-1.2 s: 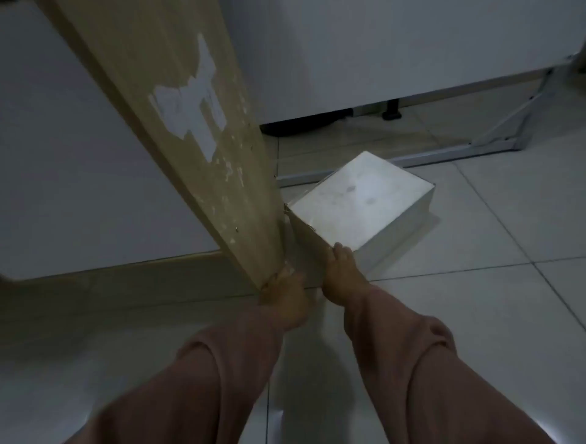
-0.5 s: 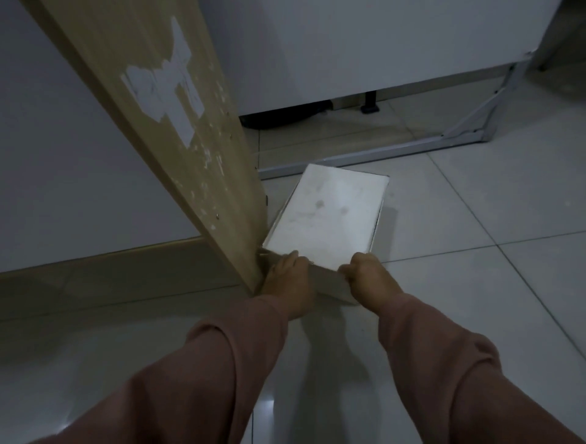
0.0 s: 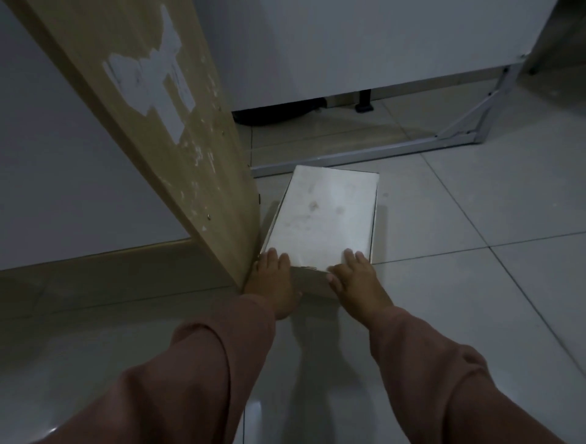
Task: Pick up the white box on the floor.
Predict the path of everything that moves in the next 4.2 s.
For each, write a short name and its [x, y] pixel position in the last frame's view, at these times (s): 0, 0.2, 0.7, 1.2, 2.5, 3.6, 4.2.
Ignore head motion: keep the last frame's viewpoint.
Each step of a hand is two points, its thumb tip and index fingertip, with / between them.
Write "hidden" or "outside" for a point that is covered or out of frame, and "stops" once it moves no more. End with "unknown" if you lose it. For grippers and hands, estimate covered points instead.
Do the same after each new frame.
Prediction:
white cardboard box: [323, 221] [315, 227] [308, 233] [308, 239] [313, 278] [313, 304] [290, 362]
left hand: [301, 288]/[285, 249] [301, 301]/[287, 264] [273, 270]/[263, 261] [264, 282]/[270, 271] [262, 293]/[286, 303] [255, 322]/[276, 341] [201, 397]/[235, 398]
right hand: [327, 273]/[328, 270] [338, 265]/[345, 272] [351, 266]/[373, 240] [361, 273]/[375, 246] [382, 292]/[381, 300] [381, 303]/[384, 296] [398, 361]/[391, 364]

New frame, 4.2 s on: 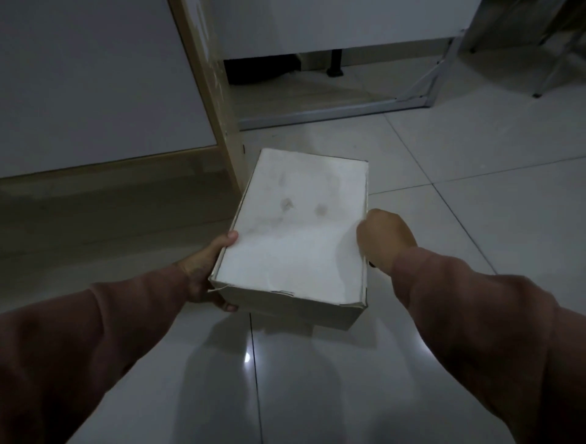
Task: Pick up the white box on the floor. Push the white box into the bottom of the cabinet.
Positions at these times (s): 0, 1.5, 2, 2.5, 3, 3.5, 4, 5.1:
white cardboard box: [299, 231] [168, 272] [184, 265] [179, 259] [183, 251] [187, 244] [185, 234] [186, 196]
left hand: [244, 241]/[256, 266] [98, 301]/[136, 327] [137, 307]/[148, 306] [183, 353]/[172, 303] [195, 351]/[188, 289] [175, 368]/[174, 304] [190, 341]/[174, 279] [182, 278]/[174, 229]
right hand: [372, 225]/[367, 232] [231, 240]/[235, 252] [242, 248]/[240, 250] [184, 329]/[176, 290] [218, 316]/[185, 284] [212, 350]/[206, 299] [209, 321]/[202, 274] [201, 261]/[201, 224]

